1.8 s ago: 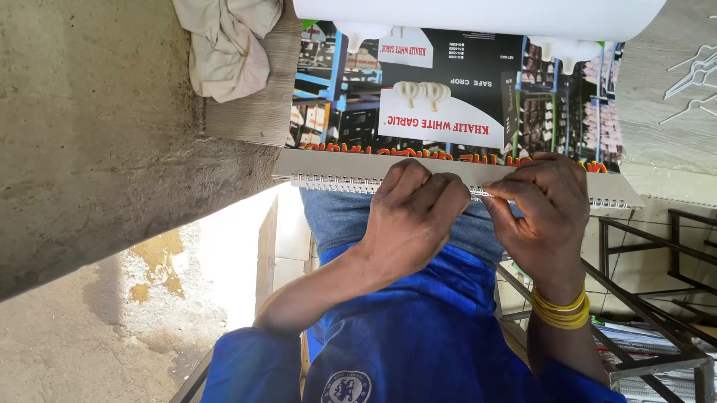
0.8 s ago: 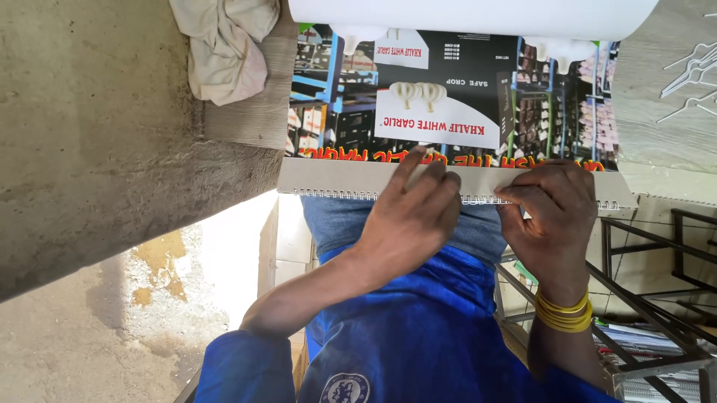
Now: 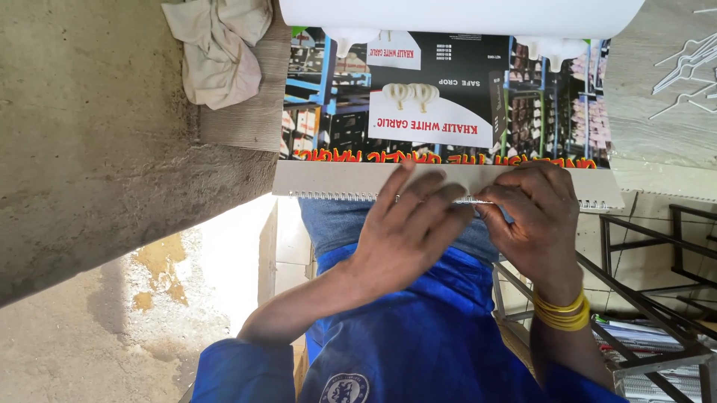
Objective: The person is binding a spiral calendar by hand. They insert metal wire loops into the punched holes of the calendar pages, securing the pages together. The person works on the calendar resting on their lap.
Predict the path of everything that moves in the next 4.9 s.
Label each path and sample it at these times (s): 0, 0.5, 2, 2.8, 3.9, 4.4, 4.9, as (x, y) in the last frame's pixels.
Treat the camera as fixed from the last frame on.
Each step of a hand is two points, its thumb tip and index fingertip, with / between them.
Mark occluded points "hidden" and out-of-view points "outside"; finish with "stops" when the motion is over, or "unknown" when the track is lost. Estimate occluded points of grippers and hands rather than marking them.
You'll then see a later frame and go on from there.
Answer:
spiral-bound garlic calendar: (445, 118) (474, 17) (456, 17) stops
spiral-bound garlic calendar: hidden (450, 128) (442, 120) (433, 118) (427, 115) (430, 118) (434, 117)
white wire hanger hook: hidden hidden (504, 133) (469, 197) (438, 190) (467, 193) (475, 197)
left hand: (463, 206)/(463, 214) (473, 288)/(477, 292) (410, 188)/(415, 191) (413, 183)/(413, 188) (375, 176)/(381, 175) (382, 176)/(385, 179) (414, 184)/(403, 188)
right hand: (475, 194)/(481, 194) outside (549, 152)/(537, 144) (494, 201)/(496, 201) (457, 193)/(459, 194) (488, 194)/(490, 198) (497, 200)/(500, 207)

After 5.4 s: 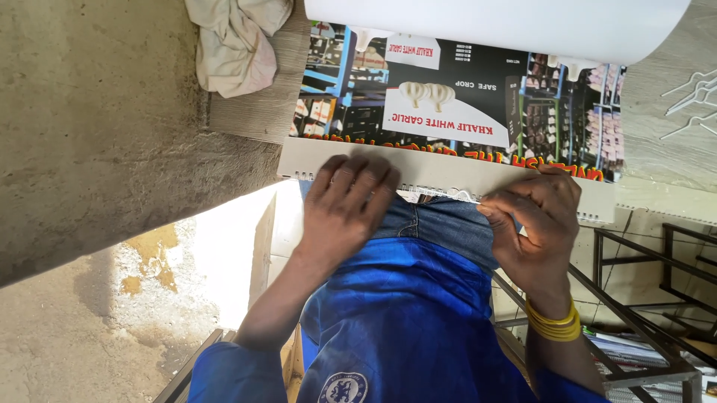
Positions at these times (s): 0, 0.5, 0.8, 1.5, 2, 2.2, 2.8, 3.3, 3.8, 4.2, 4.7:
spiral-bound garlic calendar: (457, 118) (452, 120) (451, 119) (463, 119) (472, 112) (473, 110) (476, 114) (485, 115) outside outside outside
white wire hanger hook: (462, 195) (450, 196) (432, 193) (459, 192) (467, 194) (472, 196) (470, 195) (489, 197) hidden hidden hidden
left hand: (388, 175)/(394, 176) (384, 174)/(391, 174) (384, 180)/(392, 177) (418, 182)/(422, 183) (457, 184)/(456, 190) (462, 186)/(460, 193) (460, 186)/(458, 192) (490, 196)/(481, 195) (465, 261)/(472, 267) (434, 242)/(437, 242) (435, 208)/(429, 213)
right hand: (482, 200)/(484, 201) (467, 200)/(467, 202) (452, 191)/(454, 198) (468, 189)/(480, 185) (470, 181)/(478, 195) (469, 182)/(480, 192) (478, 179)/(480, 196) (476, 185)/(492, 194) (579, 47)/(567, 47) outside (678, 11)/(710, 37)

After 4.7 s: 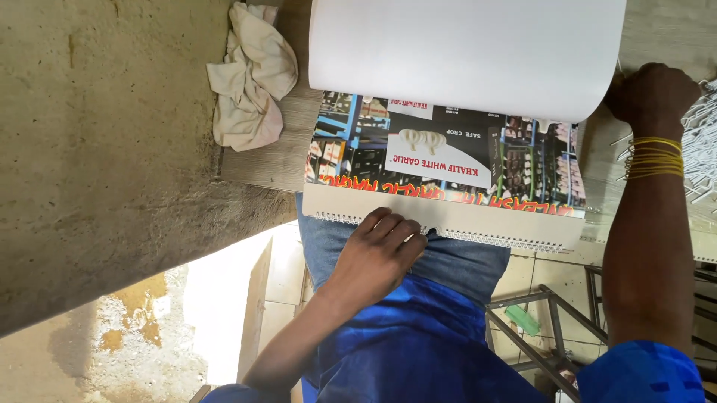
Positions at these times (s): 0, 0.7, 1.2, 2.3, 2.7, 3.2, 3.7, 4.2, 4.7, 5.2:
white wire hanger hook: hidden (504, 200) (490, 222) (428, 227) (420, 223) (452, 229) (467, 227) (461, 229) (460, 224) hidden
left hand: (422, 239)/(417, 243) (416, 225)/(420, 221) (414, 212)/(414, 220) (393, 211)/(396, 212) (403, 214)/(405, 214) (443, 219)/(444, 220) (446, 216)/(450, 217) (436, 221)/(443, 223) (453, 217)/(449, 219) (483, 262)/(470, 255)
right hand: (613, 73)/(642, 92) (527, 211)/(519, 200) (509, 230)/(513, 226) (445, 235)/(446, 233) (427, 224)/(435, 218) (448, 219)/(458, 224) (455, 217)/(463, 222) (464, 219)/(468, 225) (466, 216)/(471, 228) (458, 223)/(466, 226)

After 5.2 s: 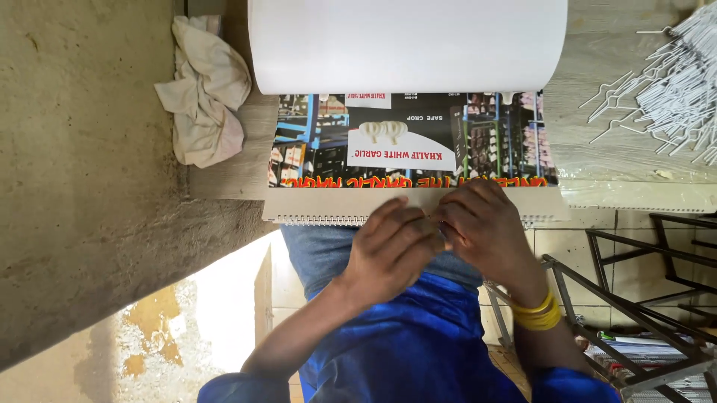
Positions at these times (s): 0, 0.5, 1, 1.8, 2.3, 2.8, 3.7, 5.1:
spiral-bound garlic calendar: (411, 154) (409, 49) (407, 67) stops
white wire hanger hook: hidden hidden hidden hidden (585, 150) (617, 145) (487, 187) (422, 221)
left hand: (447, 252)/(437, 245) (416, 258)/(424, 260) (419, 236)/(423, 246) (375, 219)/(385, 217) (385, 228)/(389, 220) (383, 226)/(391, 211) (370, 216)/(385, 221) (383, 216)/(387, 218)
right hand: (429, 213)/(437, 216) (627, 47)/(629, 34) (608, 134)/(617, 134) (637, 163)/(632, 162) (593, 161)/(596, 169) (622, 159)/(624, 177) (523, 192)/(512, 191) (441, 224)/(438, 224)

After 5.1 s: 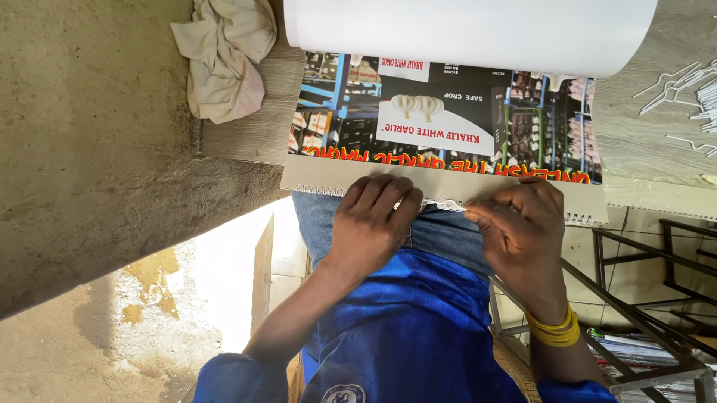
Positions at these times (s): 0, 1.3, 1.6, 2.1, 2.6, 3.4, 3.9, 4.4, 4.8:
spiral-bound garlic calendar: (444, 132) (446, 131) (448, 131) (449, 127) (450, 126) (448, 133) (449, 136) (461, 71) (471, 15)
white wire hanger hook: (450, 204) (421, 198) (443, 203) (458, 206) (461, 202) (463, 205) hidden hidden hidden
left hand: (411, 194)/(415, 196) (394, 182)/(396, 189) (423, 194)/(428, 198) (444, 196)/(447, 199) (444, 194)/(450, 196) (456, 199)/(445, 199) (477, 223)/(460, 216) (470, 262)/(458, 262) (415, 220)/(435, 227)
right hand: (471, 209)/(469, 208) (435, 198)/(438, 195) (454, 193)/(458, 200) (465, 187)/(466, 202) (462, 189)/(467, 201) (466, 193)/(476, 201) (465, 203)/(470, 203) unknown

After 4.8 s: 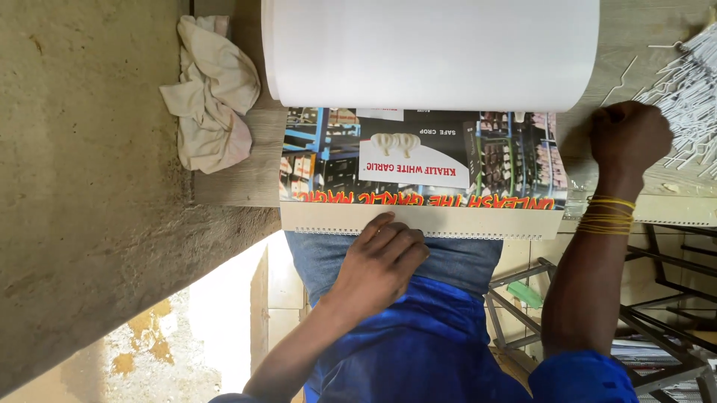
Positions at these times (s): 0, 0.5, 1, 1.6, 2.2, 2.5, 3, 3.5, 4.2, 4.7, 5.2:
white wire hanger hook: (620, 83) (594, 95) (627, 93) (493, 129) (485, 107) (485, 115) (488, 134) (465, 224) (450, 234) (435, 228) (404, 225)
left hand: (400, 250)/(420, 254) (391, 242)/(404, 252) (391, 233)/(395, 233) (409, 224)/(419, 213) (399, 225)/(409, 221) (398, 226)/(406, 222) (396, 232)/(406, 230) (404, 220)/(404, 225) (407, 220)/(404, 225) (394, 218)/(402, 223) (377, 214)/(384, 221)
right hand: (600, 115)/(603, 116) (605, 108)/(600, 108) (622, 121)/(620, 133) (512, 164)/(514, 141) (510, 127)/(512, 109) (510, 126)/(518, 128) (523, 142)/(510, 140) (482, 222)/(485, 221) (467, 235)/(478, 237) (451, 229)/(460, 234) (419, 226)/(426, 229)

